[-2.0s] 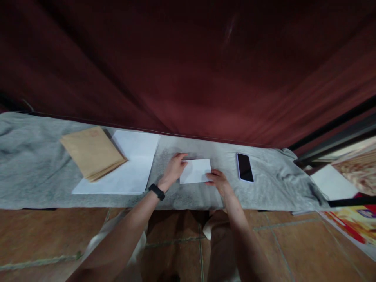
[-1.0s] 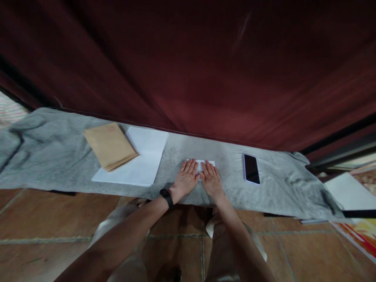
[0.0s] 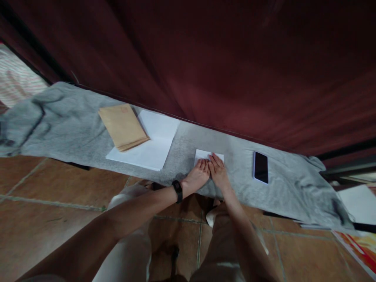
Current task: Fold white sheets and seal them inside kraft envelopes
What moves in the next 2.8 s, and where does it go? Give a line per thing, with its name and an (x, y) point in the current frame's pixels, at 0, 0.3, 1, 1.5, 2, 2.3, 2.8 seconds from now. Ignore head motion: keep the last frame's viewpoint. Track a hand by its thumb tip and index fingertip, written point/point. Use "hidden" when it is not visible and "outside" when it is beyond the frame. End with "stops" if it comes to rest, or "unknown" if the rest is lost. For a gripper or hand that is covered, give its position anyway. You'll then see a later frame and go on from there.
kraft envelope: (123, 125) (123, 125) (123, 125) (122, 124) (165, 139) (184, 144) (192, 144)
left hand: (205, 173)/(210, 166) (191, 159)/(192, 156) (129, 143)/(130, 144) (124, 143)/(127, 144) (177, 152)/(183, 152) (197, 164)/(203, 163) (208, 175)/(213, 163)
right hand: (210, 164)/(208, 157) (207, 166)/(209, 156) (207, 165)/(209, 156) (207, 166)/(209, 156) (209, 164)/(207, 156) (209, 156)/(202, 156) (209, 157)/(207, 155)

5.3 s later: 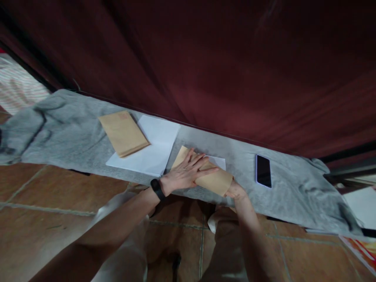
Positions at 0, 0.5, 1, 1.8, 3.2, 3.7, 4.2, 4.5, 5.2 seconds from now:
folded white sheet: (217, 162) (217, 162) (210, 167) (231, 157) (217, 164) hidden hidden hidden hidden
kraft envelope: (201, 172) (194, 164) (182, 156) (182, 156) (190, 158) (193, 160) stops
left hand: (196, 182)/(216, 169) (191, 174)/(208, 157) (181, 167)/(191, 145) (181, 167)/(190, 144) (190, 172)/(199, 147) (192, 174)/(202, 149) (190, 175)/(200, 156) (191, 176)/(199, 157) (191, 176)/(197, 153)

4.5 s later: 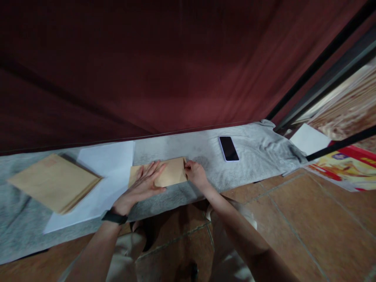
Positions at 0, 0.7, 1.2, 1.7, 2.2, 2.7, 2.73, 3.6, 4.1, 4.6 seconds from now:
kraft envelope: (159, 174) (157, 175) (158, 175) (158, 175) (159, 175) (158, 176) (158, 176) (172, 154) (177, 156) (179, 156)
left hand: (164, 189)/(165, 166) (164, 189)/(162, 163) (165, 189)/(165, 167) (166, 189)/(166, 168) (167, 188)/(170, 172) (169, 186)/(171, 173) (168, 185)/(171, 172) (165, 173)/(167, 161) (191, 193)/(190, 178) (191, 193)/(187, 177)
right hand: (187, 170)/(184, 169) (185, 170)/(183, 174) (187, 169)/(185, 170) (187, 170)/(185, 171) (186, 166)/(187, 167) (185, 170)/(181, 171) (184, 170)/(181, 170) (188, 164)/(193, 162) (187, 173)/(191, 172) (193, 172)/(193, 172)

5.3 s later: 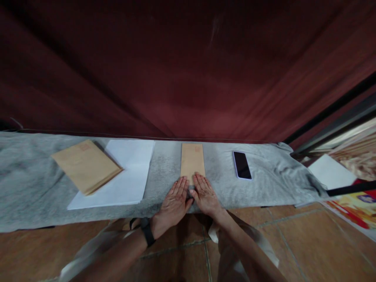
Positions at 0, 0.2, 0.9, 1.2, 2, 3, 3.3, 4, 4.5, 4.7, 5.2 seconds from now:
left hand: (190, 199)/(189, 182) (189, 197)/(186, 180) (199, 159)/(193, 149) (193, 169)/(191, 160) (198, 203)/(196, 184) (197, 202)/(185, 182) (194, 201)/(186, 183) (185, 192)/(183, 183) (184, 182)/(181, 177) (185, 182)/(181, 178) (193, 175)/(189, 178)
right hand: (191, 192)/(193, 177) (192, 192)/(195, 177) (194, 190)/(196, 176) (195, 189)/(195, 177) (189, 182)/(187, 171) (204, 181)/(206, 170) (191, 193)/(189, 181) (195, 196)/(199, 179) (195, 188)/(198, 175) (196, 186)/(198, 175) (199, 181)/(198, 169)

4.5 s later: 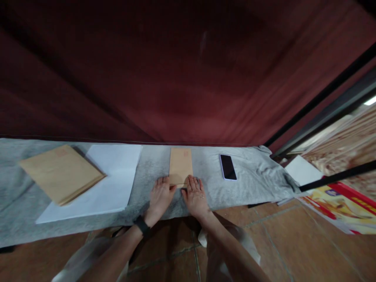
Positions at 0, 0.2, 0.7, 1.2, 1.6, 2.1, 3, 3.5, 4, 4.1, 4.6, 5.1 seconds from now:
kraft envelope: (181, 167) (181, 167) (183, 163) (184, 165) (181, 169) (177, 173) (176, 174) (176, 174) (176, 174) (176, 174) (176, 167) (180, 176)
left hand: (173, 186)/(169, 181) (173, 185)/(169, 182) (181, 178)/(177, 181) (184, 181)/(181, 175) (175, 184)/(176, 177) (165, 183)/(167, 179) (185, 213)/(185, 194) (186, 215)/(185, 194) (184, 209)/(183, 193) (182, 204)/(181, 190) (171, 186)/(176, 175) (179, 191)/(185, 202)
right hand: (183, 191)/(186, 178) (184, 189)/(186, 178) (187, 184)/(186, 173) (188, 179)/(181, 180) (185, 189)/(179, 198) (179, 187)/(173, 181) (174, 163)/(171, 155) (173, 179)/(168, 171) (187, 180)/(184, 178) (191, 177)/(189, 176) (192, 172)/(186, 173) (180, 180)/(178, 170)

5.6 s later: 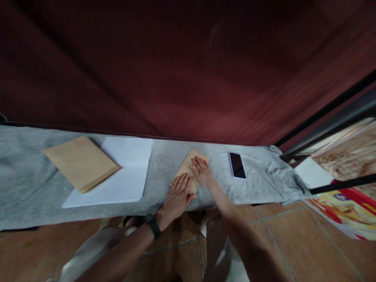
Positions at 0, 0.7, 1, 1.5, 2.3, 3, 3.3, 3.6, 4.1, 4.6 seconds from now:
kraft envelope: (190, 171) (190, 171) (191, 171) (192, 168) (200, 157) (214, 158) (220, 163) (221, 164) (220, 166) (217, 168)
left hand: (194, 194)/(192, 179) (186, 188)/(181, 172) (184, 188)/(179, 172) (183, 181)/(181, 177) (197, 175)/(195, 174) (201, 181)/(199, 174) (202, 182)/(199, 177) (201, 181)/(198, 177) (176, 171)/(177, 168) (144, 180)/(136, 166)
right hand: (193, 167)/(191, 159) (185, 187)/(181, 179) (190, 187)/(185, 181) (183, 191)/(182, 178) (206, 174)/(208, 178) (223, 174)/(224, 178) (231, 176)/(233, 179) (232, 177)/(234, 178) (224, 176)/(224, 176) (182, 180)/(179, 178)

